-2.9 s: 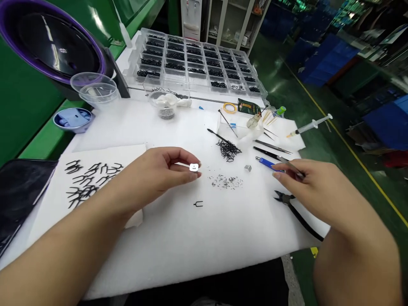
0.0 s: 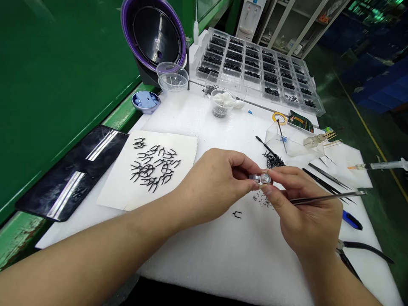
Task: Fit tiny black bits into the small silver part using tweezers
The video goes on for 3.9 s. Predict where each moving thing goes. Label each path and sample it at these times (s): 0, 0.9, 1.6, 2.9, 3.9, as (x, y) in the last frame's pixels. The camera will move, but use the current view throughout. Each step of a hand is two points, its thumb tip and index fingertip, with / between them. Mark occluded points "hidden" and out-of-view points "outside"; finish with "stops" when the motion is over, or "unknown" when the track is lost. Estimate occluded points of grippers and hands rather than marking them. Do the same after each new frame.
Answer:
small silver part: (257, 178) (256, 164) (255, 164) (261, 179) (259, 180)
long silver tweezers: (322, 198) (321, 176) (333, 183) (299, 173) (299, 178)
black U-shaped clip: (237, 214) (237, 214) (274, 194) (274, 177) (275, 182)
left hand: (263, 183)/(262, 181) (268, 170)/(259, 162) (270, 171)/(257, 162) (272, 188)/(262, 178) (267, 187)/(262, 179)
right hand: (265, 189)/(268, 178) (295, 190)/(299, 189) (286, 179)/(278, 182) (277, 175)/(272, 180) (277, 184)/(274, 190)

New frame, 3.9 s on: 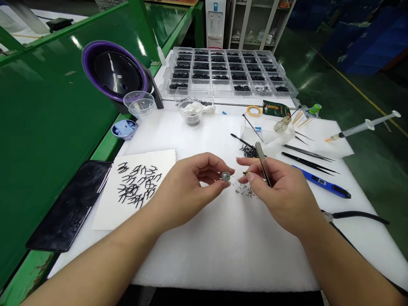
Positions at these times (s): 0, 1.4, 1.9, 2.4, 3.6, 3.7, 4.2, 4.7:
small silver part: (226, 176) (228, 181) (228, 181) (228, 183) stops
long silver tweezers: (264, 165) (254, 176) (253, 176) (249, 177) (240, 177) stops
black U-shaped clip: (245, 173) (233, 183) (232, 183) (232, 184) hidden hidden hidden hidden
left hand: (233, 180)/(229, 174) (233, 185)/(234, 181) (231, 186)/(233, 181) (225, 183)/(231, 182) (226, 184)/(231, 186) (226, 184)/(231, 187) (222, 185)/(230, 185) (221, 185)/(231, 186)
right hand: (246, 175)/(246, 181) (242, 184)/(235, 187) (243, 185)/(236, 187) (241, 185)/(236, 190) (235, 187)/(231, 196) (235, 187)/(231, 196) (235, 187)/(236, 196) (239, 189)/(239, 196)

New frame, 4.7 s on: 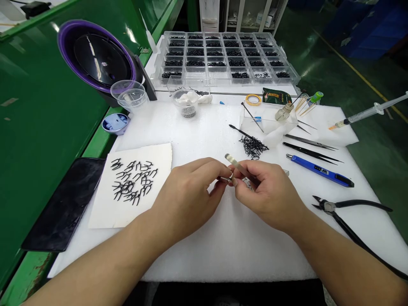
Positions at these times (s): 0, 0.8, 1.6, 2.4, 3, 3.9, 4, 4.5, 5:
small silver part: (227, 179) (214, 175) hidden (210, 179) (210, 179) (224, 185) (223, 185) (221, 191) (220, 175)
long silver tweezers: (242, 170) (255, 157) (255, 165) (320, 168) (335, 172) (283, 151) (280, 152) (277, 154) (293, 158)
black U-shaped clip: hidden (239, 168) (226, 164) (152, 155) (157, 156) stops
left hand: (220, 179)/(230, 180) (217, 178)/(223, 170) (233, 168)/(226, 174) (142, 157)/(146, 165) (144, 144)/(150, 151) (220, 190)/(226, 187) (217, 189)/(225, 188) (218, 194)/(223, 192) (220, 181)/(222, 176)
right hand: (239, 182)/(239, 190) (239, 168)/(239, 175) (231, 173)/(225, 167) (278, 152)/(263, 156) (336, 141)/(293, 146) (251, 163)/(255, 164) (252, 164)/(255, 164) (251, 165)/(253, 166) (247, 168)/(249, 166)

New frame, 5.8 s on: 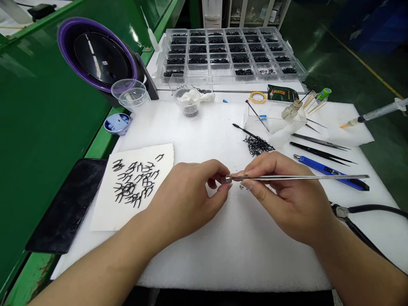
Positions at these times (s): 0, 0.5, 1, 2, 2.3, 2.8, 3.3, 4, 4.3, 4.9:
long silver tweezers: (300, 178) (299, 193) (283, 161) (286, 160) (294, 171) (294, 174) (294, 177) (300, 165) (281, 164) (279, 164)
left hand: (227, 185)/(228, 182) (231, 179)/(232, 176) (232, 183)/(232, 180) (233, 185)/(234, 183) (234, 182)/(233, 181) (232, 185)/(233, 183) (232, 185)/(231, 182) (229, 183)/(232, 184) (228, 176)/(230, 173) (228, 178)/(232, 177)
right hand: (245, 183)/(246, 182) (243, 189)/(245, 190) (251, 171)/(253, 170) (251, 169)/(253, 169) (246, 179)/(249, 178) (246, 181)/(248, 182) (244, 182)/(246, 182) (249, 176)/(252, 172) (250, 177)/(250, 175) (251, 176)/(252, 176)

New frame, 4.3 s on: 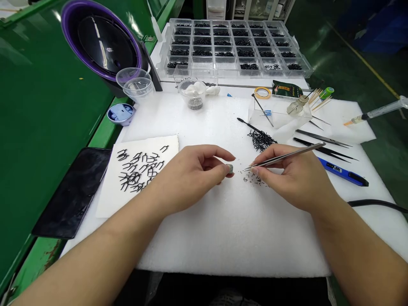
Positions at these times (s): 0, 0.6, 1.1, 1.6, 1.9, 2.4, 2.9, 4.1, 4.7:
long silver tweezers: (285, 156) (284, 156) (284, 157) (284, 157) (300, 155) (305, 167) (302, 167) (301, 186) (309, 187)
left hand: (233, 167)/(235, 164) (233, 169)/(237, 169) (234, 169)/(237, 169) (236, 171)/(238, 170) (237, 177)/(239, 171) (236, 177)/(237, 173) (237, 178)/(236, 176) (236, 171)/(236, 167) (237, 171)/(237, 170)
right hand: (253, 169)/(254, 168) (255, 169)/(256, 169) (252, 170)/(254, 170) (252, 170)/(254, 169) (255, 165)/(258, 165) (250, 174)/(253, 174) (249, 173)/(252, 175) (247, 179)/(250, 182) (249, 179)/(255, 181)

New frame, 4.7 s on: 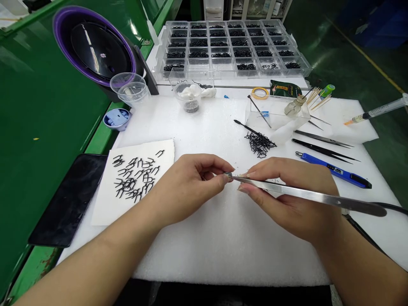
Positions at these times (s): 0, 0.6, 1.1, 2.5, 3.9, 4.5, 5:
long silver tweezers: (306, 195) (308, 194) (308, 193) (305, 192) (302, 161) (295, 164) (294, 165)
right hand: (244, 186)/(250, 188) (245, 186)/(251, 187) (244, 186)/(251, 186) (244, 184)/(250, 186) (262, 172)/(261, 170) (262, 176)/(257, 176) (259, 176)/(255, 174)

